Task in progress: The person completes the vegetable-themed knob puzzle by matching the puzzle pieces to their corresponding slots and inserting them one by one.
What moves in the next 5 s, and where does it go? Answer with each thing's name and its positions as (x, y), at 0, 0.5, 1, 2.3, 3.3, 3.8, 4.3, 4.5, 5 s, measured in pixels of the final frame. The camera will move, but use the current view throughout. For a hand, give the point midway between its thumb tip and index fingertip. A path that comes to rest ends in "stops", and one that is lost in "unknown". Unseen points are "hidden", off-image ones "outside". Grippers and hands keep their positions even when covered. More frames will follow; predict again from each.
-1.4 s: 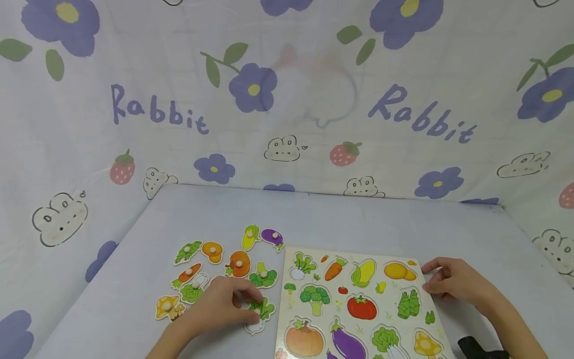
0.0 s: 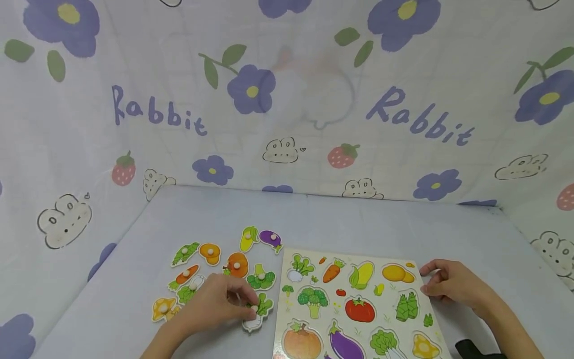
white radish puzzle piece: (257, 312) (282, 285) (300, 271) stops
left hand: (266, 297) (287, 275) (303, 262) (305, 259) (304, 259) (280, 246) (255, 233) (250, 232) (232, 233)

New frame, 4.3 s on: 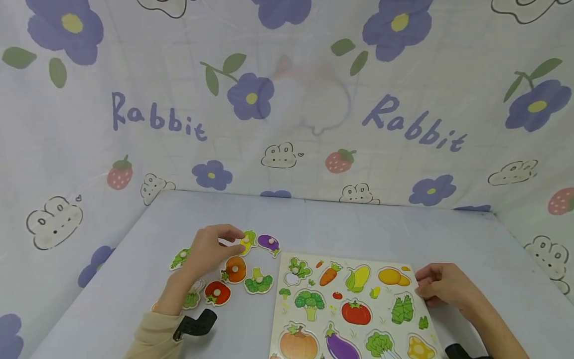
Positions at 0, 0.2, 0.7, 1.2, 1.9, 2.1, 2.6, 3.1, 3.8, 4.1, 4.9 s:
orange carrot puzzle piece: (183, 280) (183, 280) (183, 280) (183, 280) (184, 281) (183, 280) (171, 281) (181, 276) (234, 271) (265, 269) (300, 274)
left hand: (253, 237) (249, 236) (231, 236) (201, 263) (201, 270) (200, 269) (191, 269) (195, 264) (242, 259) (270, 258) (303, 264)

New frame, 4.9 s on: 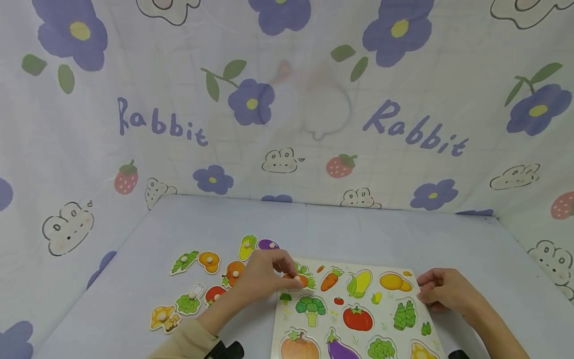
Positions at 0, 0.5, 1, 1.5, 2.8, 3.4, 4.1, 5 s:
orange carrot puzzle piece: (300, 281) (311, 284) (321, 280) (328, 282) stops
left hand: (303, 270) (315, 273) (321, 270) (332, 271) (332, 271) (331, 271) (331, 270) (274, 228)

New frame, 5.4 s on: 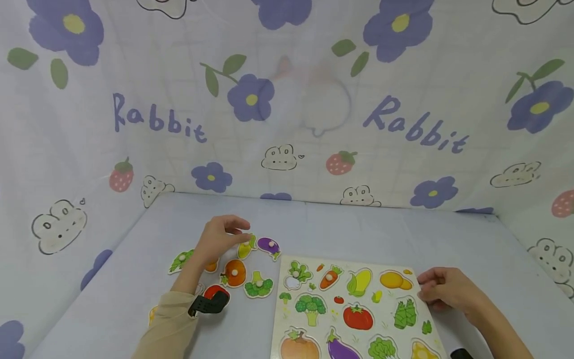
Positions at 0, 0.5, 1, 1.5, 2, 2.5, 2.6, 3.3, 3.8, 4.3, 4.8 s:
yellow corn puzzle piece: (247, 246) (247, 246) (247, 246) (246, 246) (244, 246) (244, 238) (246, 235) (273, 232) (285, 239) (294, 246) (308, 254)
left hand: (259, 227) (259, 234) (258, 238) (256, 237) (251, 236) (251, 230) (253, 229) (277, 228) (289, 232) (298, 239) (313, 246)

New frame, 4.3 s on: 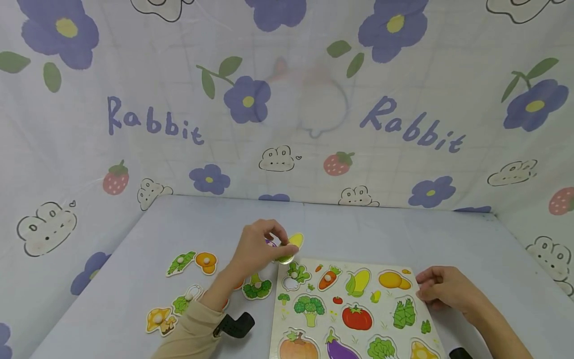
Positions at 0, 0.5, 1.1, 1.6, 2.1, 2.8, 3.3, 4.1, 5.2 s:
yellow corn puzzle piece: (291, 247) (305, 255) (342, 274) (357, 282) stops
left hand: (296, 240) (311, 247) (345, 263) (356, 273) (359, 273) (360, 271) (360, 271) (360, 271) (351, 262)

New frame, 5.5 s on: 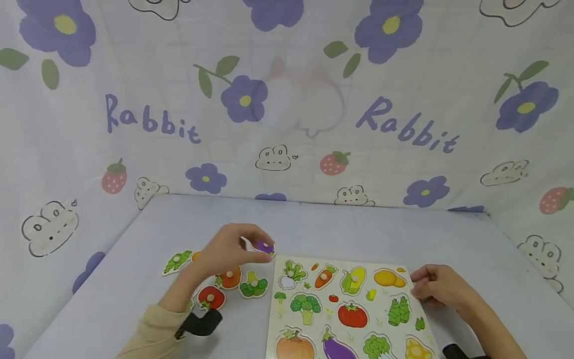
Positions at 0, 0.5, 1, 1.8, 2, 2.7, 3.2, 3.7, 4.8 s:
orange-brown potato puzzle piece: (196, 256) (196, 256) (204, 261) (205, 262) (205, 263) (205, 262) (206, 263) (206, 263) (215, 249)
left hand: (280, 246) (218, 248) (216, 253) (217, 254) (217, 254) (218, 254) (218, 254) (218, 254) (225, 242)

